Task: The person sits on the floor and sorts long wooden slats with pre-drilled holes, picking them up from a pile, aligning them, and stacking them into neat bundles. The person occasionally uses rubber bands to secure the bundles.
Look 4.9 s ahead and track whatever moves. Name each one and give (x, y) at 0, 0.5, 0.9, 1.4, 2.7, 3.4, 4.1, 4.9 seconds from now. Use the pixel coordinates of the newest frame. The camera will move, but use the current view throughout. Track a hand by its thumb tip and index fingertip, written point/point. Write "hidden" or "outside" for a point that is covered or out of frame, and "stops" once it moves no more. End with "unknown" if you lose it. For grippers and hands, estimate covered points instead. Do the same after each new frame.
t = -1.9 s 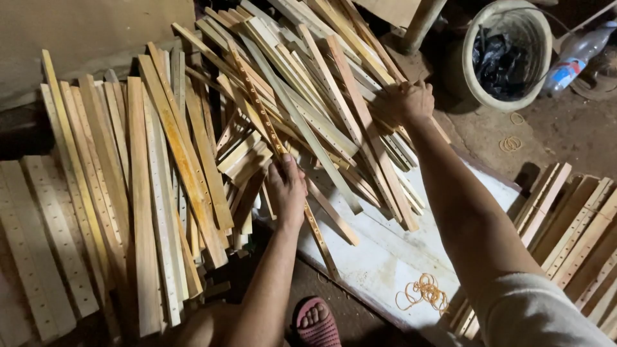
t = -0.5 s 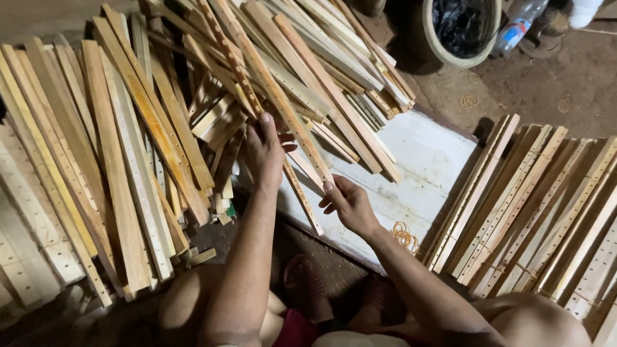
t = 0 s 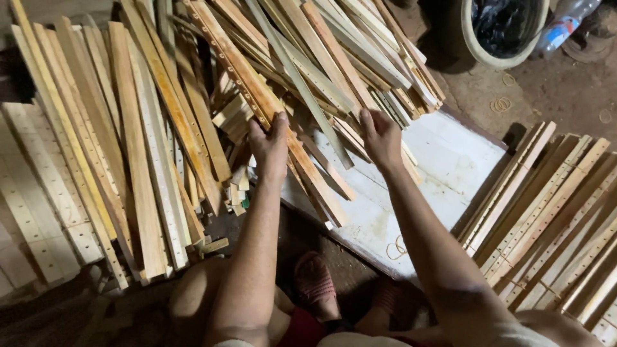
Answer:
bunch of orange-brown drilled slats: (265, 111) (254, 112) (254, 115) (254, 111) (288, 119) (364, 136) (387, 131) (396, 140)
grey-green wooden slat: (299, 82) (276, 75) (274, 84) stops
pair of pale drilled slats: hidden hidden hidden hidden hidden hidden (168, 70) (223, 159)
left hand: (278, 120)/(268, 121) (269, 117)/(248, 116) (265, 114)/(253, 116) (266, 114)/(255, 116) (302, 114)/(293, 118) (238, 112)/(215, 107) (222, 123)/(194, 126) (250, 238)/(260, 229)
right hand: (361, 109)/(357, 116) (295, 133)/(297, 122) (362, 144)/(382, 134) (335, 96)/(332, 114) (343, 163)/(343, 161) (358, 183)/(369, 176) (369, 182)/(386, 182) (386, 182)/(402, 180)

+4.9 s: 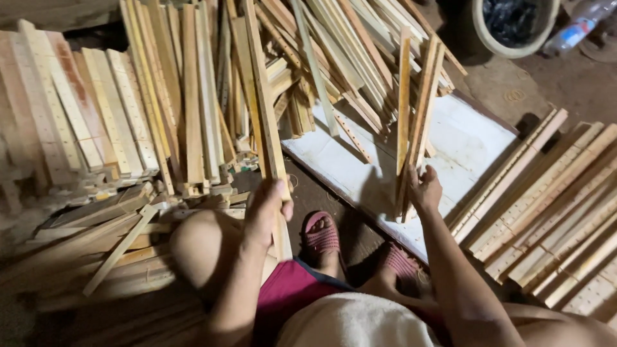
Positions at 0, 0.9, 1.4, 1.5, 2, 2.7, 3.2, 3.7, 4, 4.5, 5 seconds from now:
pair of pale drilled slats: (265, 116) (363, 134) (354, 132) (347, 124) (336, 115) (417, 136) hidden hidden hidden hidden hidden
bundle of pale drilled slats: hidden hidden hidden hidden (177, 85) (353, 124) (375, 136) (305, 147) (265, 175) (198, 168) (242, 160)
left hand: (281, 185)/(289, 184) (362, 110)/(368, 118) (355, 118)/(345, 117) (303, 112)/(301, 118) (182, 140)/(192, 146) (345, 205)/(345, 196) (372, 223)/(366, 210) (321, 137)/(326, 148) (268, 146)/(279, 161) (227, 179)/(237, 195) (269, 162)/(262, 171)
right hand: (406, 167)/(422, 169) (382, 201)/(375, 185) (359, 201)/(357, 210) (351, 195)/(352, 205) (335, 188)/(335, 188) (389, 189)/(398, 199) (371, 187)/(362, 186) (319, 221)/(319, 225) (315, 231)/(312, 257) (251, 141)/(262, 149) (321, 185)/(317, 185)

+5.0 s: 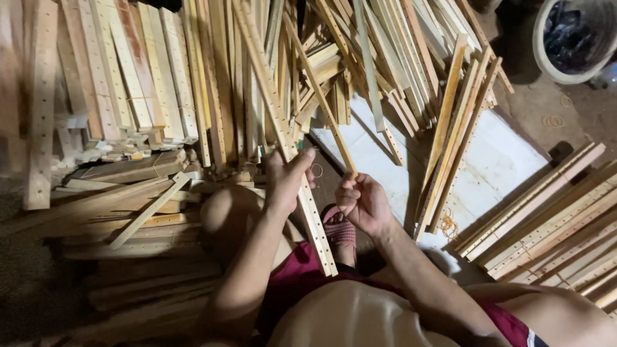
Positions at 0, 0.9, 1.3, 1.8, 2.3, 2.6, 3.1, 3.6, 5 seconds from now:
grey-green wooden slat: (367, 53) (367, 53) (363, 35) (369, 75) (396, 40) (404, 57) stops
bundle of pale drilled slats: (284, 140) (284, 129) (288, 138) (301, 118) (275, 146) (246, 142) (220, 152) (215, 161) (324, 88)
left hand: (312, 146)/(302, 154) (313, 146)/(304, 140) (310, 166)/(304, 159) (328, 132)/(323, 131) (302, 177)/(296, 170) (280, 167)/(273, 158) (254, 170)/(248, 164) (249, 173)/(241, 169) (356, 98)/(350, 116)
right hand: (355, 178)/(353, 178) (369, 186)/(374, 205) (370, 114)/(371, 122) (390, 173)/(388, 166) (404, 89)/(420, 73) (303, 118)/(303, 121) (262, 124)/(277, 118) (277, 134)/(279, 142) (367, 197)/(356, 177)

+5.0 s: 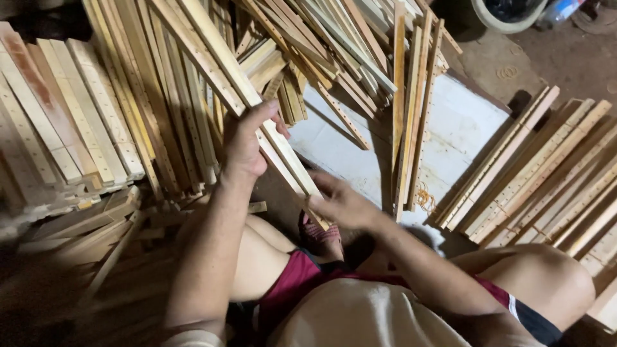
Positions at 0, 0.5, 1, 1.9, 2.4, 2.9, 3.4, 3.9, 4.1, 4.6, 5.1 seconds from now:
bundle of pale drilled slats: (239, 98) (238, 92) (272, 90) (267, 92) (305, 102) (322, 119) (355, 144) (374, 152) (384, 173) (367, 246) (356, 276)
orange rubber band: hidden hidden hidden hidden hidden hidden hidden (432, 194) (466, 159) (424, 231) (474, 226)
left hand: (274, 103)/(274, 122) (276, 97)/(270, 90) (301, 103)/(296, 98) (300, 94)/(292, 94) (335, 106)/(328, 110) (334, 77)/(324, 59) (385, 81)/(373, 84) (409, 137)/(412, 125) (447, 157)/(441, 140) (416, 252)/(401, 241) (381, 287)/(363, 276)
right hand: (311, 201)/(302, 179) (324, 82)/(331, 92) (350, 183)/(349, 203) (346, 153)/(347, 154) (359, 235)/(366, 218) (353, 260)/(358, 231) (441, 193)/(437, 198) (432, 180)/(433, 183) (474, 161)/(475, 166) (423, 233)/(420, 233) (500, 217)/(475, 209)

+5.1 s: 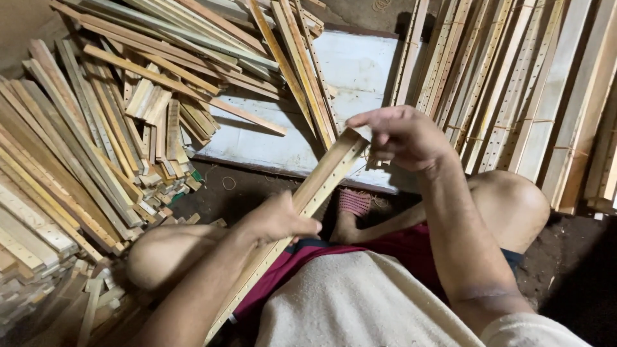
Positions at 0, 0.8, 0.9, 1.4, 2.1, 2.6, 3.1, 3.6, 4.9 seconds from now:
bundle of pale drilled slats: (284, 231) (188, 93) (191, 119) (258, 195) (284, 203) (287, 198) (302, 196) (316, 104) (415, 77)
orange rubber band: (359, 140) (281, 235) (271, 248) (220, 311) (241, 306) (245, 312) (260, 299) hidden hidden
orange rubber band: hidden hidden hidden hidden (344, 127) (350, 112) (340, 110) outside hidden
left hand: (319, 232)/(303, 230) (107, 28)/outside (186, 49)/(67, 54) (292, 159)/(284, 160) (326, 159)/(322, 140) (333, 167)/(328, 162) (357, 156)/(344, 145) (344, 6)/(313, 24) (303, 97)/(324, 105)
right hand: (372, 121)/(352, 125) (312, 174)/(311, 156) (319, 146)/(328, 136) (368, 104)/(369, 97) (338, 119)/(343, 121) (371, 69)/(361, 95) (352, 120)/(345, 122) (295, 162)/(308, 149) (314, 106)/(318, 90)

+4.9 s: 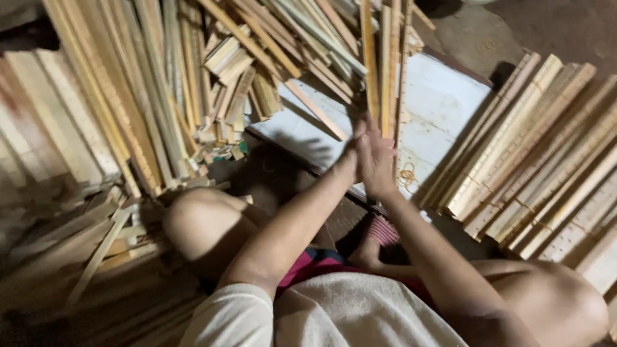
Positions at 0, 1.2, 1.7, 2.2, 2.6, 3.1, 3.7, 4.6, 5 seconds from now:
thin tan wooden slat: hidden hidden hidden (89, 82) (146, 102) (246, 68) (251, 67) (208, 63) (183, 101)
yellow drilled wooden slat: hidden hidden hidden hidden hidden hidden (87, 59) (145, 77) (181, 119)
left hand: (370, 112)/(384, 126) (146, 153)/(135, 149) (140, 162)/(129, 163) (148, 161)/(133, 157) (208, 176)/(208, 177) (175, 103)/(172, 107) (136, 108)/(137, 112) (169, 135)/(187, 134) (215, 176)/(229, 180)
right hand: (376, 124)/(386, 110) (204, 154)/(212, 158) (229, 161)/(234, 166) (222, 159)/(230, 167) (182, 147)/(188, 154) (282, 142)/(281, 147) (289, 142)/(289, 141) (252, 137)/(253, 151) (212, 148)/(216, 152)

